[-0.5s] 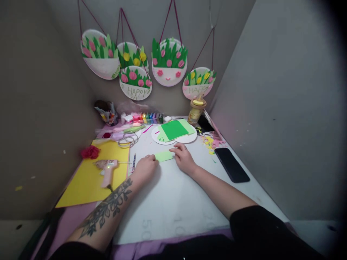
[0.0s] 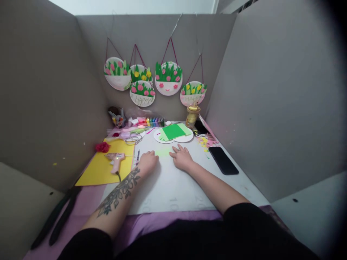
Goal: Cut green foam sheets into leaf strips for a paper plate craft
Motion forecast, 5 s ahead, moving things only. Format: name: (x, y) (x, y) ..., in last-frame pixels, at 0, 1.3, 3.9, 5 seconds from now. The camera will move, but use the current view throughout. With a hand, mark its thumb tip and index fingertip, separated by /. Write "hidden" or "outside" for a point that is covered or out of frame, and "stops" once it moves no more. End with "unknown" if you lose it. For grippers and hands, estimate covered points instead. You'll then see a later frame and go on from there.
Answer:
left hand: (155, 160)/(156, 161) (158, 160)/(158, 161) (163, 163)/(163, 161) (158, 159)/(161, 160)
right hand: (174, 159)/(168, 154) (162, 161)/(158, 157) (189, 127)/(191, 125) (180, 146)/(180, 142)

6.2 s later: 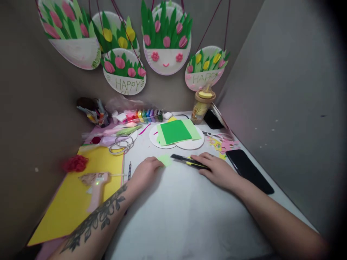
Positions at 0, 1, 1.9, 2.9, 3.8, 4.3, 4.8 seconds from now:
black and yellow utility knife: (191, 162) (189, 165) (188, 166) (183, 169) (174, 175) (173, 191) (176, 191)
right hand: (201, 168)/(191, 156) (200, 167)/(188, 160) (199, 169)/(188, 161) (195, 171)/(183, 164) (186, 178)/(175, 170) (186, 187)/(172, 183) (184, 173)/(181, 164)

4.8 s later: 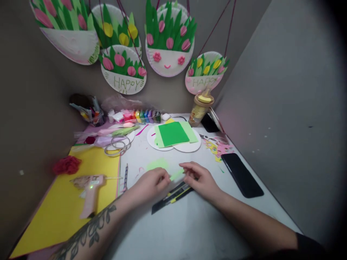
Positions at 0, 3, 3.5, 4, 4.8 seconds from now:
narrow light green foam strip: (177, 174) (163, 177) (164, 177) (175, 157) (159, 162)
white-handled scissors: (208, 139) (208, 139) (208, 139) (208, 139) (203, 134)
right hand: (184, 177)/(180, 168) (175, 179)/(177, 183) (175, 179)/(178, 183) (181, 163)/(184, 166) (207, 137)/(205, 137)

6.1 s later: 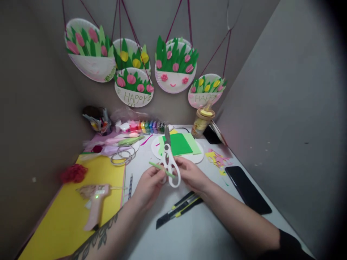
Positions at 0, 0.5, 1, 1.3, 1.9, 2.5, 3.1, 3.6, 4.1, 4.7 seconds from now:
narrow light green foam strip: (162, 170) (165, 171) (153, 162) (142, 157) (137, 157) (138, 159) (138, 160) (138, 158) (139, 156) (139, 154)
white-handled scissors: (169, 157) (168, 164) (172, 161) (168, 162) (160, 173) stops
left hand: (167, 171)/(166, 176) (172, 172)/(172, 172) (159, 163)/(156, 165) (150, 157)/(145, 158) (149, 157)/(144, 158) (149, 158)/(143, 159) (149, 158)/(145, 161) (149, 158)/(144, 161) (148, 157)/(142, 161) (147, 157)/(140, 159)
right hand: (173, 165)/(169, 161) (169, 170)/(171, 171) (167, 174)/(166, 173) (168, 179)/(166, 179) (160, 193)/(164, 187) (160, 194)/(164, 188) (160, 193)/(164, 188) (161, 194)/(165, 188) (162, 195)/(166, 189) (163, 194)/(168, 190)

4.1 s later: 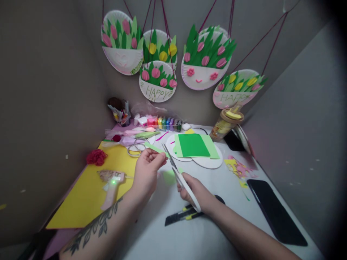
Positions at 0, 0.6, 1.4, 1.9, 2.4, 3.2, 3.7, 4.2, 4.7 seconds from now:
narrow light green foam strip: (157, 150) (157, 148) (158, 147) (159, 148) (181, 175) (180, 170) (158, 150) (158, 153) (158, 154)
white-handled scissors: (177, 172) (177, 172) (177, 173) (177, 173) (204, 160) (200, 163) (179, 175) stops
left hand: (166, 153)/(159, 155) (165, 152)/(157, 154) (164, 152)/(156, 152) (165, 153)/(158, 153) (174, 172)/(179, 168) (186, 175)/(178, 180) (165, 151)/(161, 155) (165, 154)/(163, 158) (166, 155)/(166, 158)
right hand: (176, 193)/(180, 188) (177, 193)/(182, 190) (179, 194)/(183, 190) (178, 193)/(184, 190) (191, 176)/(188, 175) (186, 181)/(192, 176) (178, 200)/(177, 192) stops

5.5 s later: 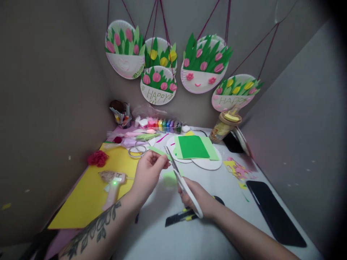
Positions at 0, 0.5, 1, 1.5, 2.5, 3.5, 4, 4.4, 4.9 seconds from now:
narrow light green foam strip: (160, 153) (160, 151) (159, 150) (160, 149) (161, 151) (163, 152) (166, 156) stops
right hand: (178, 198)/(181, 194) (181, 197)/(185, 194) (181, 197)/(187, 194) (182, 197)/(188, 194) (182, 197)/(188, 194) (183, 198)/(188, 193) stops

